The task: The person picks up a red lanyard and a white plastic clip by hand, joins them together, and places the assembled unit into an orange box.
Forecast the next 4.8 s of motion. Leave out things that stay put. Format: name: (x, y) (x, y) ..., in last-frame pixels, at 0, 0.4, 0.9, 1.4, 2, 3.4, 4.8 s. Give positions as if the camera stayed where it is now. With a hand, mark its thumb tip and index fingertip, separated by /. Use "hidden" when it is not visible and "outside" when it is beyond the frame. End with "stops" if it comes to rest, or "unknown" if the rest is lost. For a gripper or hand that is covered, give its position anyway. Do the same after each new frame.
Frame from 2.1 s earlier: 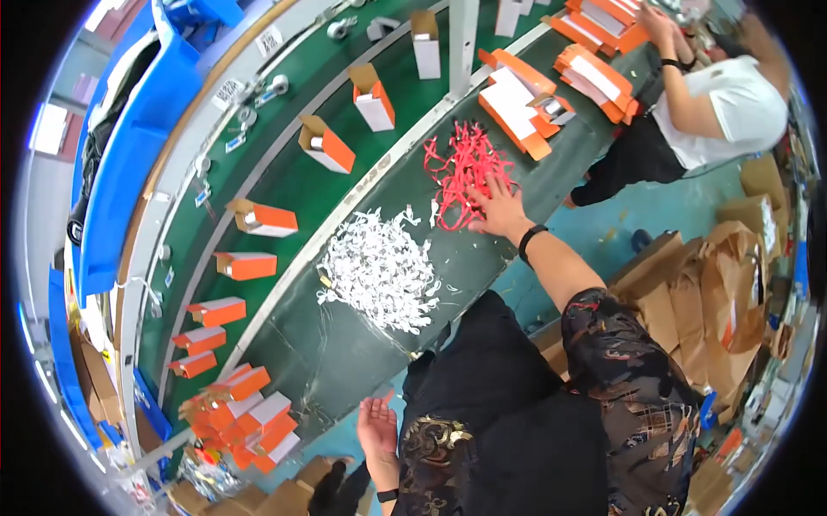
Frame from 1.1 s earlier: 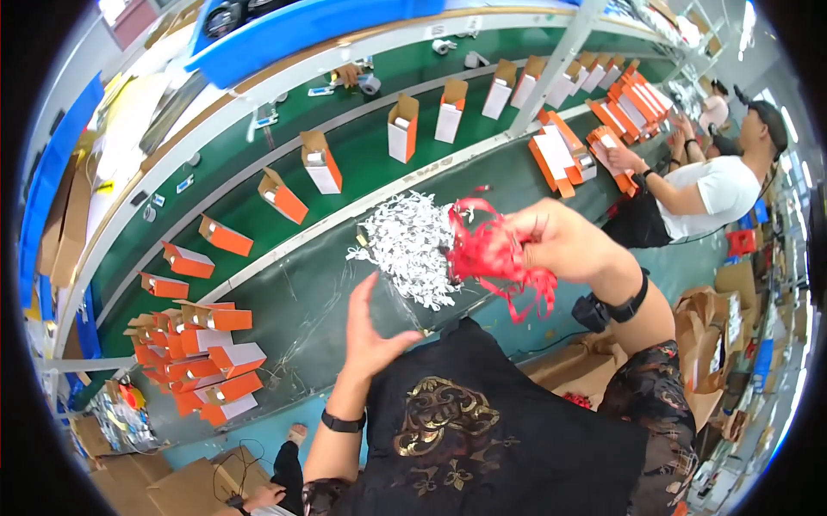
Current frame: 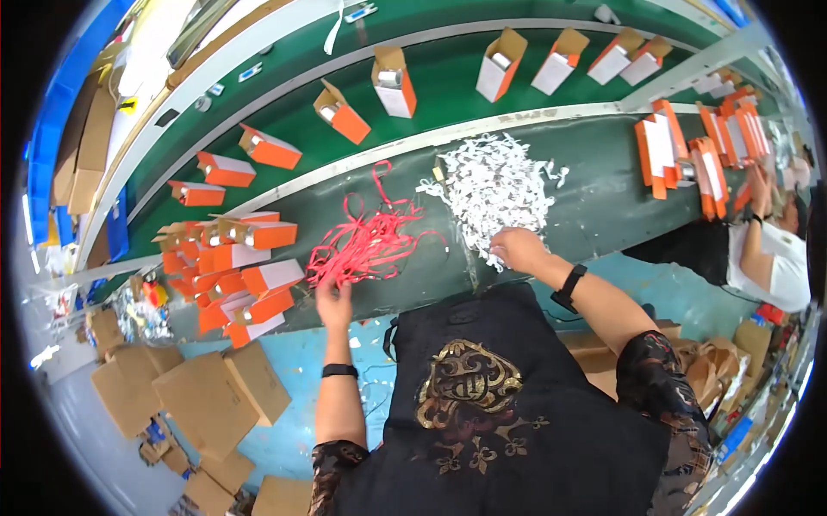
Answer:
red lanyard: hidden hidden hidden (360, 230) (179, 325) (377, 288) (368, 249)
left hand: (348, 282)/(334, 274) (381, 318)/(373, 310) (353, 252)/(347, 249) (365, 226)/(362, 222) (134, 314)/(135, 297) (377, 283)/(388, 297) (354, 250)/(372, 259)
right hand: (494, 252)/(496, 248) (425, 254)/(417, 239) (423, 275)/(422, 264) (453, 282)/(450, 267) (289, 264)/(264, 219) (419, 215)/(423, 210) (406, 249)/(403, 245)

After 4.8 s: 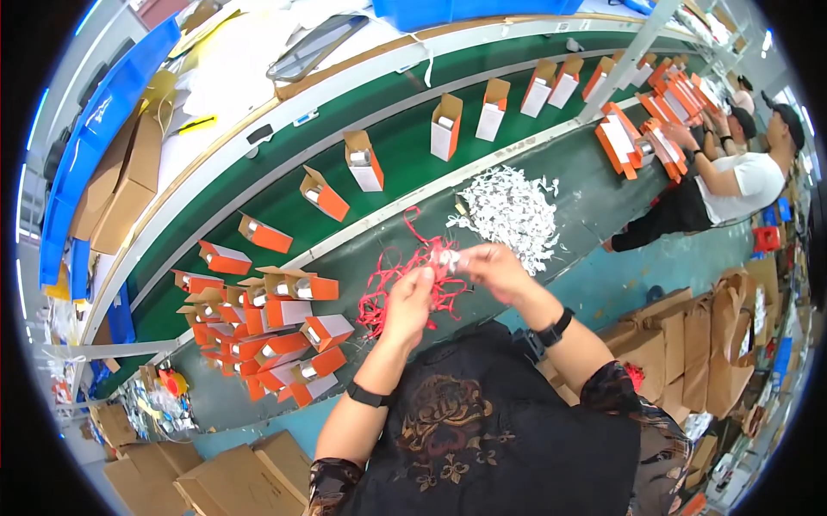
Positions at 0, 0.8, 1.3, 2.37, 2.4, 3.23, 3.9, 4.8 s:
red lanyard: (434, 266) (473, 239) (488, 240) (358, 328) (351, 325) (212, 255) hidden hidden
white plastic clip: (450, 259) (529, 235) (495, 250) (363, 337) (353, 329) (212, 252) hidden hidden
left hand: (422, 269)/(438, 275) (463, 238)/(476, 245) (482, 248)/(485, 259) (347, 327)/(352, 316) (340, 325)/(344, 314) (213, 250)/(215, 248) (212, 252)/(209, 254) (387, 260)/(381, 232)
right hand: (464, 259)/(459, 259) (530, 233)/(531, 229) (498, 254)/(487, 245) (367, 334)/(361, 324) (357, 330)/(351, 320) (345, 250)/(343, 230) (442, 251)/(442, 243) (440, 245)/(436, 243)

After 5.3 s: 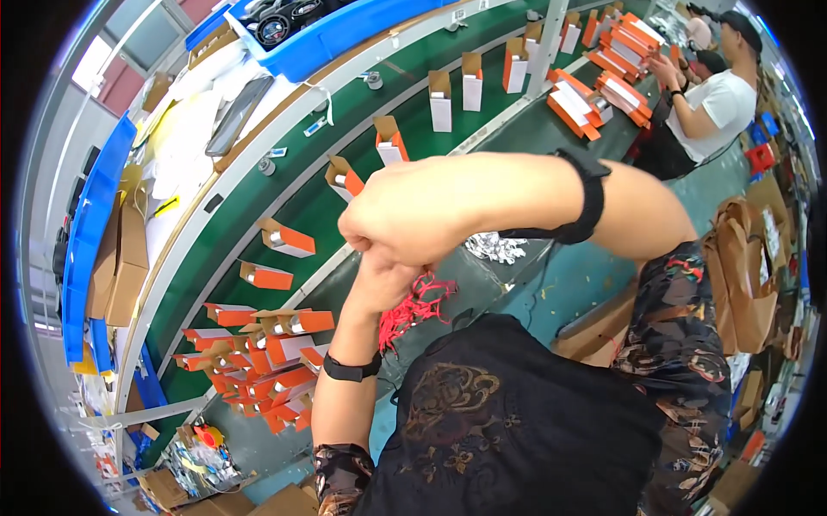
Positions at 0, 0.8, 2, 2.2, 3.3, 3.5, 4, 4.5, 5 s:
red lanyard: (398, 269) (425, 270) (371, 313) (358, 314) (318, 359) (305, 361) (220, 304) hidden hidden
white plastic clip: hidden hidden (384, 239) (359, 307) (309, 348) (298, 358) (227, 307) hidden hidden
left hand: (393, 244)/(424, 215) (403, 302)/(390, 315) (373, 320)/(368, 331) (353, 316)/(349, 329) (320, 361)/(325, 348) (303, 363)/(304, 351) (216, 308)/(209, 305) (183, 320)/(193, 310) (307, 370)/(316, 369)
right hand: (392, 250)/(382, 234) (449, 239)/(454, 236) (396, 234)/(386, 228) (372, 317)/(373, 309) (326, 356)/(310, 355) (333, 371)/(323, 376) (386, 289)/(372, 283) (440, 251)/(435, 244) (435, 256)/(431, 252)

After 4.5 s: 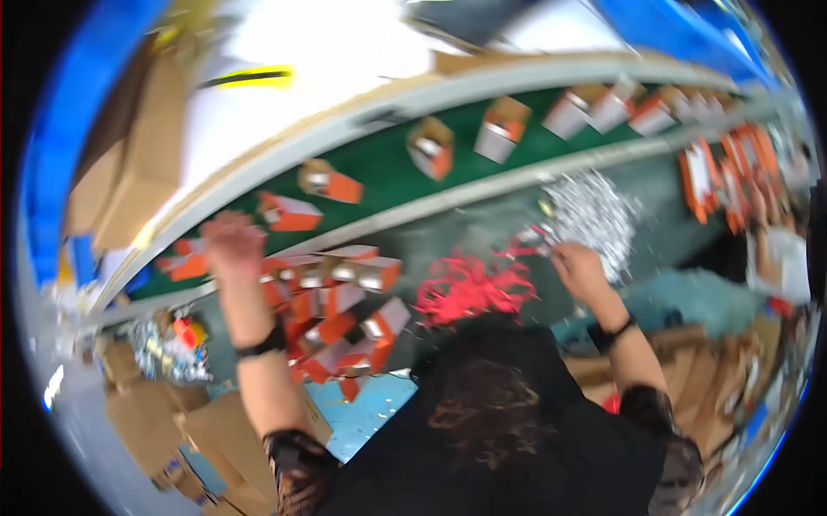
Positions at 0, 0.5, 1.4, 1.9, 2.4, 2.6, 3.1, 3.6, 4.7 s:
red lanyard: hidden (509, 241) (572, 347) (562, 316) (467, 344) (472, 341) (451, 351) (489, 364) (464, 325)
white plastic clip: hidden hidden hidden hidden hidden (529, 241) (522, 291) (503, 379) (455, 331)
left hand: (207, 225)/(224, 212) (402, 374)/(412, 373) (577, 367)/(586, 328) (535, 346)/(541, 349) (465, 344)/(471, 357) (477, 348)/(471, 345) (484, 370)/(457, 325) (475, 366)/(477, 327) (460, 332)/(459, 307)
right hand: (556, 262)/(554, 252) (525, 245)/(521, 238) (608, 367)/(611, 361) (594, 338)/(599, 335) (544, 247)/(540, 242) (533, 249)/(529, 241) (477, 339)/(469, 345) (510, 379)/(511, 376) (475, 330)/(473, 329)

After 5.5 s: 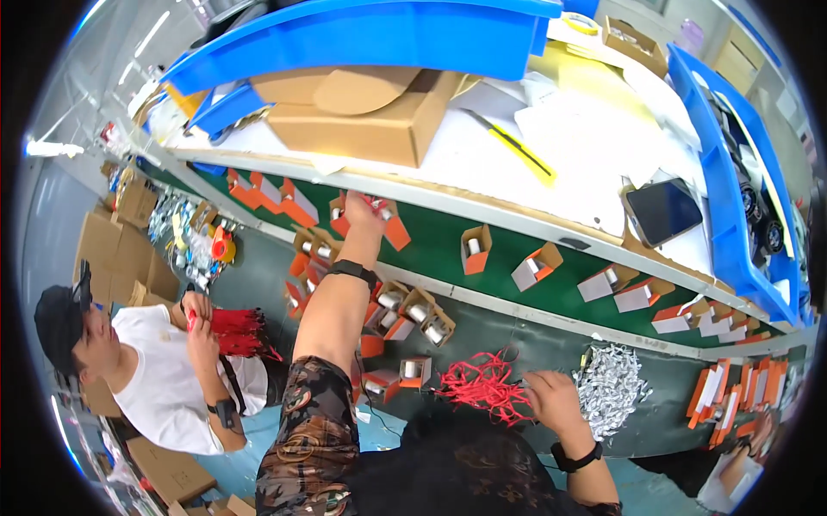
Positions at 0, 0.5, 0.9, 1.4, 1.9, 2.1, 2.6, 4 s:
red lanyard: hidden hidden hidden hidden (499, 353) (516, 381) (567, 396) (504, 447)
left hand: (360, 183)/(369, 185) (368, 181)/(387, 196) (356, 178)/(365, 180) (452, 401)/(457, 394) (434, 442)/(437, 430) (443, 416)/(442, 391) (554, 411)/(568, 406) (497, 448)/(497, 441)
right hand: (529, 391)/(528, 378) (561, 383)/(564, 369) (563, 403)/(567, 391) (509, 377)/(512, 365) (511, 350)/(512, 347) (503, 377)/(507, 375) (576, 435)/(584, 430) (566, 369)/(566, 365)

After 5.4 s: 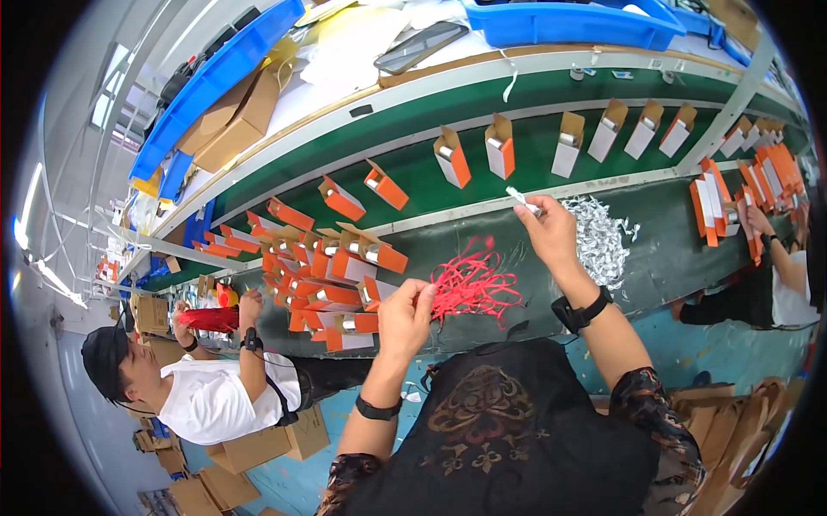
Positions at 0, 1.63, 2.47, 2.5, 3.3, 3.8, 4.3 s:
red lanyard: (432, 284) (473, 295) (561, 297) (560, 296) (467, 298) (278, 222) hidden
white plastic clip: (522, 201) (483, 291) (575, 295) (572, 291) (460, 292) (267, 221) hidden
left hand: (430, 286)/(428, 292) (459, 273)/(465, 267) (567, 284)/(573, 282) (565, 283)/(571, 281) (471, 292)/(476, 288) (271, 228)/(275, 231) (313, 198)/(312, 203)
right hand: (514, 211)/(519, 206) (492, 299)/(493, 300) (587, 280)/(586, 277) (586, 285)/(585, 281) (553, 312)/(540, 303) (532, 309)/(526, 297) (507, 330)/(507, 315)

